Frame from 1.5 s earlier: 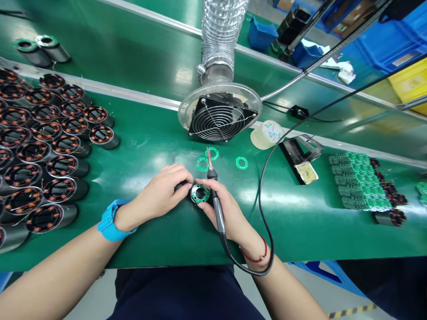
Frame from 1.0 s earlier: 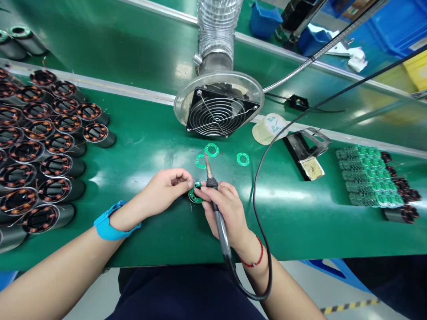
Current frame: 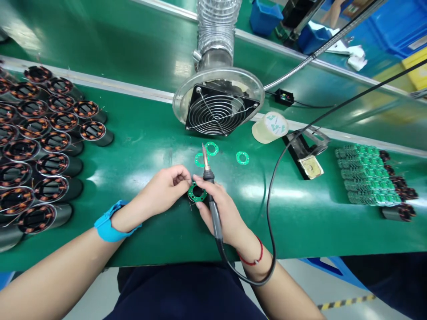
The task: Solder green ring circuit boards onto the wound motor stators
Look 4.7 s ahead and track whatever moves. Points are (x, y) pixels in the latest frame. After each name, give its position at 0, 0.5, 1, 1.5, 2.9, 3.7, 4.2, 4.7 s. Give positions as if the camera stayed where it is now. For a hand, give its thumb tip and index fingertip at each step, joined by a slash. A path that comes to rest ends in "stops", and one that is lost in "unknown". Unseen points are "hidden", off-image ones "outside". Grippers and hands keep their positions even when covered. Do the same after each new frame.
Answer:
soldering iron: (212, 200) (214, 195) (226, 212) (251, 230) (244, 219) (217, 196) (221, 199) (226, 202)
left hand: (190, 180)/(189, 185) (188, 186)/(188, 192) stops
right hand: (201, 200)/(195, 182) (195, 200)/(196, 177) (212, 204)/(207, 186) (229, 223)/(218, 207) (227, 214)/(220, 195) (199, 199)/(196, 176) unknown

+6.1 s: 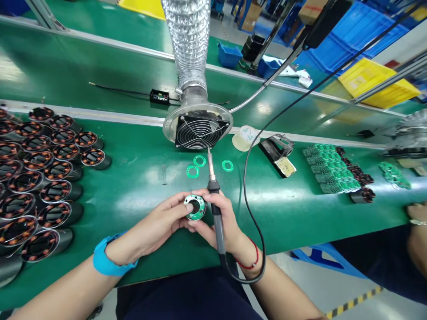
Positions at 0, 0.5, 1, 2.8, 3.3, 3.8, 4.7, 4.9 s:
soldering iron: (216, 207) (223, 208) (222, 202) (244, 197) hidden hidden (215, 189) (245, 203)
wound motor stator: (193, 208) (188, 213) (186, 197) (130, 114) (111, 109) (89, 103) stops
green ring circuit board: (195, 207) (187, 212) (187, 206) (131, 110) (110, 103) (83, 94) stops
wound motor stator: (95, 159) (95, 159) (95, 159) (95, 159) (95, 159) (116, 176) (181, 194) (182, 194)
green ring circuit board: (192, 172) (192, 172) (192, 172) (192, 172) (192, 172) (192, 172) (197, 185) (198, 185)
left hand: (198, 203)/(203, 198) (195, 208)/(203, 199) (183, 203)/(189, 180) (135, 109)/(133, 112) (112, 98)/(105, 98) (115, 182)/(120, 181) (184, 201)/(187, 189) (189, 199)/(191, 188)
right hand: (190, 221)/(201, 197) (206, 204)/(201, 200) (201, 202)/(205, 185) (229, 190)/(233, 178) unknown

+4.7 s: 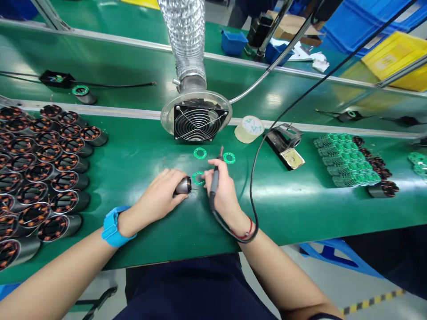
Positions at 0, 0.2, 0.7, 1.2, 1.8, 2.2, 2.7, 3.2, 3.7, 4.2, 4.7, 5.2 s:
soldering iron: (215, 180) (244, 193) (247, 197) (245, 203) (237, 198) (222, 192) (207, 183) (200, 189) (208, 204) (228, 204) (199, 194) (200, 191)
green ring circuit board: (198, 177) (199, 177) (199, 177) (199, 177) (199, 177) (204, 180) (194, 184) (191, 189) (187, 187) (189, 190) stops
left hand: (184, 192)/(186, 180) (189, 190)/(191, 179) (191, 187)/(189, 176) (191, 187)/(190, 178) (191, 188)/(191, 178) (192, 193)/(187, 179) (178, 187)/(184, 185) (183, 186)/(183, 190) (180, 179)/(180, 184) (179, 181)/(180, 184) (180, 180)/(180, 183) (183, 184)/(182, 187)
right hand: (206, 173)/(205, 162) (225, 182)/(224, 170) (229, 191)/(227, 188) (225, 196)/(224, 193) (223, 192)/(218, 180) (207, 186)/(210, 174) (193, 188)/(189, 171) (187, 196)/(181, 174) (196, 194)/(187, 181) (211, 198)/(203, 191) (190, 196)/(182, 176) (186, 196)/(180, 178)

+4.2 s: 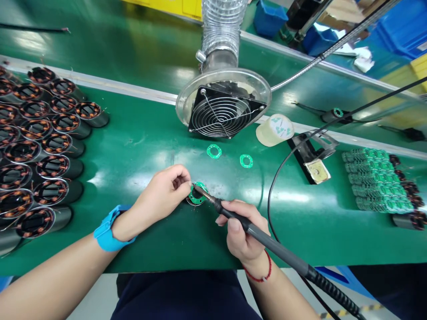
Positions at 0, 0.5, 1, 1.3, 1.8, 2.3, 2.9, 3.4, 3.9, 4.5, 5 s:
soldering iron: (254, 231) (212, 204) (214, 203) (223, 220) (255, 233) (211, 206) (213, 199) (218, 218) (254, 231) (246, 223) (222, 202)
left hand: (188, 184)/(188, 187) (189, 183)/(189, 186) (193, 189)/(191, 191) (190, 184)/(188, 190) (187, 185)/(187, 189) (189, 183)/(189, 187) (191, 189)/(196, 195) (188, 186)/(186, 191) (186, 183)/(181, 187) (186, 183)/(186, 183) (188, 181)/(186, 180)
right hand: (231, 218)/(219, 205) (200, 203)/(194, 180) (195, 204)/(192, 183) (207, 203)/(200, 190) (232, 221)/(219, 208) (203, 202)/(191, 184) (193, 203)/(193, 183) (204, 202)/(193, 194) (234, 224)/(221, 203) (228, 215)/(230, 193) (207, 200)/(202, 185)

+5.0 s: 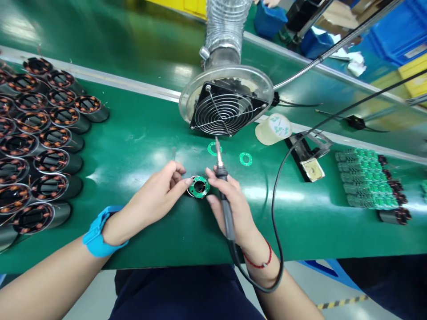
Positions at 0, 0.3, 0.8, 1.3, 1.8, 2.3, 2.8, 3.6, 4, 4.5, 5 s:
soldering iron: (224, 197) (214, 191) (233, 218) (246, 224) (238, 207) (230, 211) (232, 211) (243, 214) (241, 200) (285, 209) (296, 199)
wound motor stator: (196, 187) (195, 190) (205, 219) (200, 237) (204, 204) (213, 223) (192, 191) (203, 211) (193, 198) (165, 127) (58, 13)
green ring circuit board: (198, 187) (199, 191) hidden hidden (209, 226) hidden (195, 203) (205, 213) (199, 207) (173, 130) outside
left hand: (190, 177)/(188, 176) (195, 188)/(198, 181) (198, 200)/(204, 177) (200, 203)/(212, 188) (184, 196)/(199, 165) (205, 201)/(207, 196) (190, 193)/(198, 172) (201, 199)/(204, 194) (192, 196)/(196, 184) (173, 133)/(164, 120) (125, 30)/(124, 41)
right hand: (209, 196)/(205, 181) (196, 198)/(194, 181) (198, 218)/(224, 194) (221, 206)/(220, 203) (210, 202)/(217, 181) (194, 218)/(213, 192) (218, 197)/(212, 195) (217, 198)/(214, 194) (215, 197)/(217, 176) (260, 193)/(270, 180) (282, 183)/(281, 175)

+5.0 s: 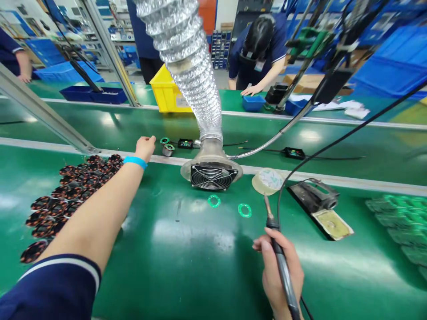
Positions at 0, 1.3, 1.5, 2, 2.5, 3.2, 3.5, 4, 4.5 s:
soldering iron: (280, 260) (274, 251) (268, 256) (253, 215) (237, 252) (259, 274) (259, 275) (245, 266) (233, 250)
wound motor stator: (133, 177) (133, 177) (136, 181) (181, 248) (192, 245) (197, 233) (198, 234) (198, 235) (200, 244)
green ring circuit board: (245, 211) (245, 211) (245, 211) (243, 210) (215, 232) (216, 230) (216, 230) (216, 230) (210, 230)
left hand: (159, 136)/(158, 140) (142, 156)/(137, 155) (135, 189)/(133, 184) (169, 251)/(178, 239) (192, 251)/(200, 236) (201, 238)/(207, 224) (202, 239)/(208, 224) (201, 238)/(207, 225) (201, 255)/(204, 235)
right hand: (264, 239)/(264, 231) (261, 235)/(258, 225) (251, 236)/(250, 226) (244, 217)/(243, 201) (229, 246)/(220, 225) (240, 261)/(236, 258) (240, 261)/(236, 257) (232, 252)/(224, 236) (215, 240)/(221, 225)

